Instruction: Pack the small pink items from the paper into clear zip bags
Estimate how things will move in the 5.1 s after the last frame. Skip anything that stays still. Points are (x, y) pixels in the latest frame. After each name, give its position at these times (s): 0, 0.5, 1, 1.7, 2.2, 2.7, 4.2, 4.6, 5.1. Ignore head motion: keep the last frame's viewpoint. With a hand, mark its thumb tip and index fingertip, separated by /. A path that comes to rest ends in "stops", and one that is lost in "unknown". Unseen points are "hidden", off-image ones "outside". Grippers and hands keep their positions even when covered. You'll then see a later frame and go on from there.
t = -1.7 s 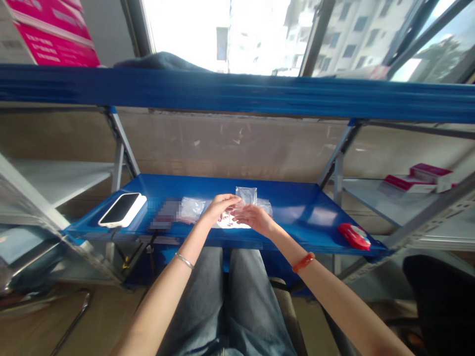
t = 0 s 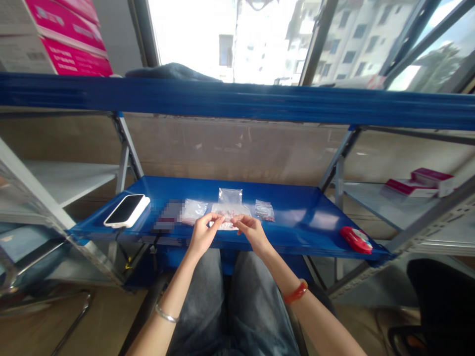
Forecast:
small clear zip bag: (230, 202) (227, 201) (202, 197) (196, 209) stops
small clear zip bag: (263, 210) (263, 210) (263, 210) (263, 210) (263, 211) (263, 217) (240, 256) (239, 250) (236, 248)
left hand: (223, 217)/(224, 221) (222, 218)/(222, 221) (198, 210)/(192, 208) (194, 212)/(192, 206) (260, 230)/(266, 226) (263, 220)/(263, 216) (239, 241)/(236, 253) (231, 243)/(230, 249) (228, 242)/(237, 239)
right hand: (232, 220)/(232, 223) (224, 218)/(223, 221) (203, 212)/(203, 214) (223, 212)/(225, 213) (263, 216)/(260, 215) (263, 226)/(260, 219) (241, 236)/(239, 248) (238, 244)/(241, 252) (239, 243)/(242, 252)

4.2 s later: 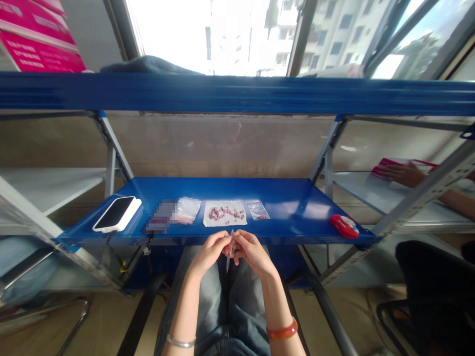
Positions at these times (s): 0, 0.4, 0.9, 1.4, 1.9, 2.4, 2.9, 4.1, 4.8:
small clear zip bag: (229, 250) (230, 245) (227, 243) (225, 233) (228, 227) (231, 226) (226, 226) (259, 222) (258, 222)
left hand: (232, 236)/(230, 248) (225, 239)/(225, 245) (222, 237)/(231, 235) (223, 237)/(230, 225) (219, 233)/(228, 231) (224, 225)/(232, 222) (228, 227)/(234, 225) (217, 218)/(220, 211) (216, 210)/(222, 209)
right hand: (233, 231)/(232, 243) (232, 239)/(235, 246) (232, 238)/(236, 246) (232, 224)/(225, 232) (237, 225)/(235, 227) (221, 234)/(243, 218) (218, 239)/(239, 216) (248, 225)/(266, 220) (246, 225)/(264, 220)

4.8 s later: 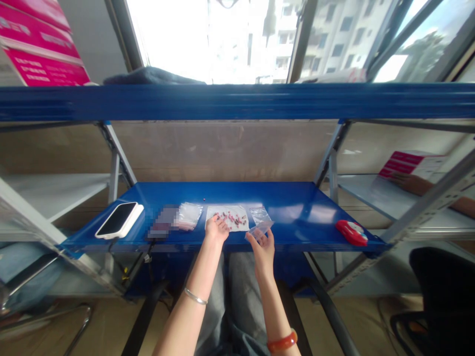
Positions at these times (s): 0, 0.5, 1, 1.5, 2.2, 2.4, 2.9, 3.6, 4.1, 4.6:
small clear zip bag: (260, 229) (265, 227) (264, 228) (260, 226) (247, 225) (244, 224) (229, 220) (225, 223) (214, 223) (185, 207)
right hand: (248, 232)/(267, 226) (253, 230)/(269, 223) (253, 231)/(268, 223) (253, 232)/(267, 227) (246, 232)/(246, 232) (243, 233)/(242, 236) (239, 235)/(236, 239) (231, 239)/(229, 242) (218, 237)/(217, 240) unknown

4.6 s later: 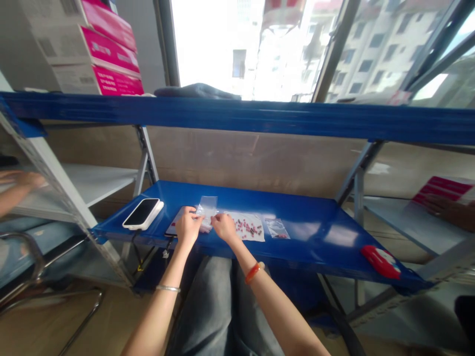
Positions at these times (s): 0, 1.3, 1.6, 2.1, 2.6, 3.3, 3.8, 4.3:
small clear zip bag: (277, 228) (280, 229) (273, 225) (256, 246) (257, 257) (247, 259) (243, 254) (245, 253)
left hand: (203, 216)/(198, 214) (245, 234)/(244, 227) (252, 232)/(255, 230) (252, 236)/(252, 233) (250, 249)/(249, 250) (246, 245)/(243, 258) (237, 240)/(235, 249) (243, 248)/(249, 238)

